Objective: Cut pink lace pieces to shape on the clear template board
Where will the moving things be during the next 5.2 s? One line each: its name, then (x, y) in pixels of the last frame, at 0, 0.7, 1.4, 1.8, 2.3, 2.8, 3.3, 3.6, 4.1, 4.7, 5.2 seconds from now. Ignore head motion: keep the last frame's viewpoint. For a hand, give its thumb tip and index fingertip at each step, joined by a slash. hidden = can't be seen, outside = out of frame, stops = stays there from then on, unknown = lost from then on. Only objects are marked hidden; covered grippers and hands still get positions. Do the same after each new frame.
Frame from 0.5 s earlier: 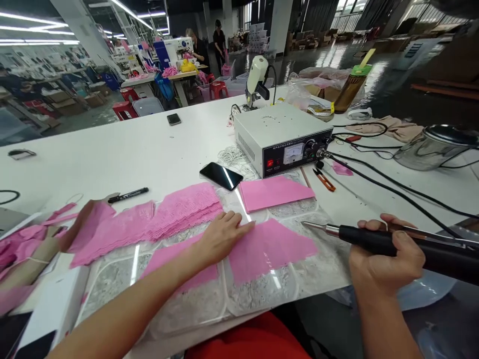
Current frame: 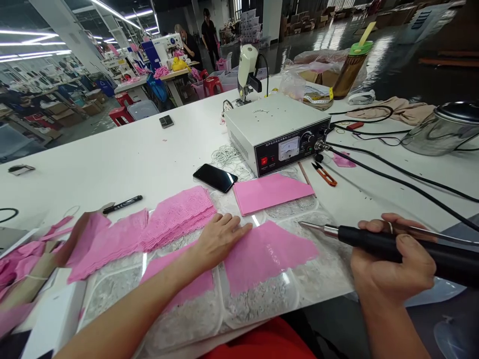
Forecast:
black handheld ultrasonic tool: (408, 251) (415, 254) (390, 258) stops
layered pink lace panel: (180, 277) (180, 277) (180, 277) (180, 277) (180, 277) (160, 279) (185, 258) (192, 266) (187, 274) (183, 270) (106, 229)
layered pink lace panel: (266, 255) (266, 255) (266, 255) (266, 255) (258, 254) (197, 283) (199, 283) (190, 278) (180, 282) (169, 284) (86, 237)
left hand: (234, 228)/(250, 224) (233, 226)/(249, 225) (213, 292)/(207, 307) (217, 327)/(229, 325) (221, 314)/(237, 304) (146, 307)/(152, 303) (150, 309)/(158, 301) (137, 306)/(145, 294) (129, 311)/(135, 292) (113, 326)/(127, 324) (38, 264)/(57, 259)
right hand: (394, 239)/(403, 228) (392, 238)/(403, 226) (350, 257)/(352, 244) (311, 255)/(315, 242) (281, 251)/(283, 253) (197, 271)/(193, 272) (218, 251)/(220, 256) (207, 247)/(207, 251) (202, 283)/(198, 282) (191, 284)/(202, 290) (108, 219)/(112, 224)

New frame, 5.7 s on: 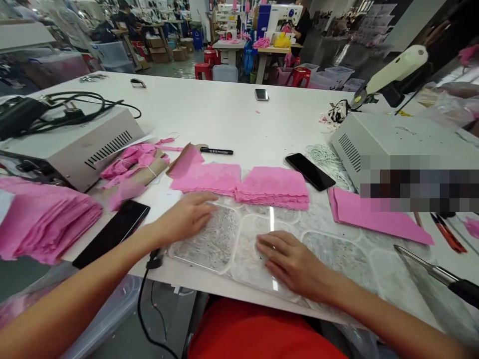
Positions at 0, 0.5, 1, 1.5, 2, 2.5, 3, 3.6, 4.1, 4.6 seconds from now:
left hand: (211, 213)/(219, 211) (254, 212)/(256, 209) (266, 199)/(261, 194) (274, 209)/(276, 205) (271, 206)/(273, 202) (266, 206)/(269, 202) (264, 208)/(268, 204) (259, 193)/(260, 192) (253, 185)/(251, 193) (252, 182)/(253, 189)
right hand: (266, 261)/(253, 248) (360, 274)/(345, 266) (367, 244)/(343, 232) (370, 246)/(344, 233) (372, 246)/(343, 232) (371, 247)/(344, 233) (370, 245)/(344, 233) (355, 238)/(356, 243) (292, 188)/(286, 187) (284, 186)/(280, 188)

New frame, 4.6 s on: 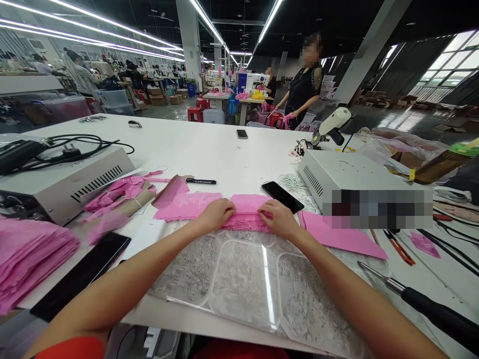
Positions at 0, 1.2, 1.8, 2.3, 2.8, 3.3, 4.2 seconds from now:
sheer pink lace piece: (249, 207) (248, 210) (241, 234) (237, 272) (239, 268) stops
sheer pink lace piece: hidden hidden hidden hidden (248, 213) (250, 216) (258, 223)
left hand: (232, 210)/(233, 216) (224, 218)/(222, 225) (210, 250)/(214, 256) (201, 276)/(201, 283) (214, 231)/(211, 236) (225, 225)/(216, 233) (223, 217)/(225, 214)
right hand: (261, 213)/(258, 215) (266, 226)/(266, 229) (270, 249)/(262, 250) (265, 279)/(262, 286) (253, 244)/(251, 246) (226, 237)/(227, 233) (304, 227)/(303, 231)

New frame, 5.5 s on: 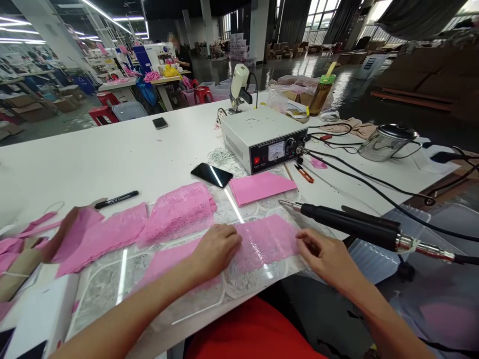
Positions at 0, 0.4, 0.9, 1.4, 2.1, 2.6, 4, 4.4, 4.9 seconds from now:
plain pink fabric piece: hidden (264, 186) (262, 186) (259, 187) (265, 241) (264, 241) (258, 259) stops
plain pink fabric piece: hidden hidden hidden hidden hidden hidden (246, 248) (160, 298) (186, 275)
left hand: (239, 241)/(239, 247) (243, 199)/(243, 201) (248, 195)/(244, 194) (244, 194)/(238, 198) (245, 258)/(243, 267) (240, 286)/(246, 274) (233, 263)/(232, 266) (154, 249)/(173, 260) (173, 275)/(173, 264)
right hand: (301, 240)/(298, 241) (277, 209)/(273, 208) (273, 195)/(269, 196) (268, 195)/(264, 197) (288, 253)/(277, 259) (288, 255)/(278, 256) (263, 219)/(257, 216) (159, 273)/(157, 281) (220, 240)/(222, 239)

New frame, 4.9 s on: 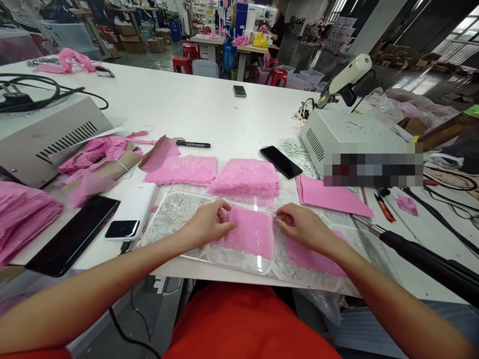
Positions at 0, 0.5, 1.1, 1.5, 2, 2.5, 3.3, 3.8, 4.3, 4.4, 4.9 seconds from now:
black handheld ultrasonic tool: (427, 261) (427, 261) (427, 261) (427, 261) (427, 261) (427, 261) (427, 261) (427, 261) (427, 261) (439, 266) outside
plain pink fabric piece: (318, 255) (318, 255) (318, 255) (318, 255) (316, 242) (319, 245) (317, 243) (326, 250) stops
plain pink fabric piece: (249, 230) (245, 230) (244, 232) (238, 230) (224, 228) stops
left hand: (233, 224)/(231, 215) (217, 228)/(227, 218) (220, 230)/(232, 233) (193, 227)/(206, 231) (237, 243)/(254, 238) (296, 253)/(319, 244) (302, 267)/(326, 244) (325, 269)/(349, 247) (345, 265)/(368, 262) (342, 265)/(364, 261) (343, 266)/(368, 262)
right hand: (278, 219)/(278, 219) (273, 218)/(271, 222) (264, 231)/(261, 233) (265, 230)/(262, 232) (356, 246)/(349, 245) (386, 265)/(378, 262) (383, 265)/(379, 262) (395, 267)/(388, 262) (435, 264)/(459, 253) (451, 264)/outside outside

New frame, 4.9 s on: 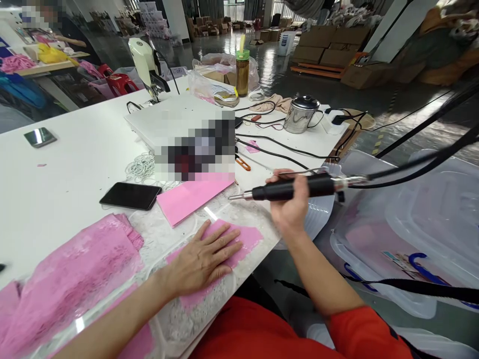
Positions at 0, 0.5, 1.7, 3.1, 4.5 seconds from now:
black handheld ultrasonic tool: (296, 188) (352, 215) (349, 215) (292, 213) (199, 319)
left hand: (232, 270)/(244, 243) (232, 271)/(243, 244) (232, 271)/(244, 243) (183, 318)/(198, 306) (171, 320)/(199, 301)
right hand: (301, 176)/(282, 173) (355, 202)/(324, 203) (343, 214)/(320, 208) (292, 196)/(285, 181) (186, 327)/(183, 304)

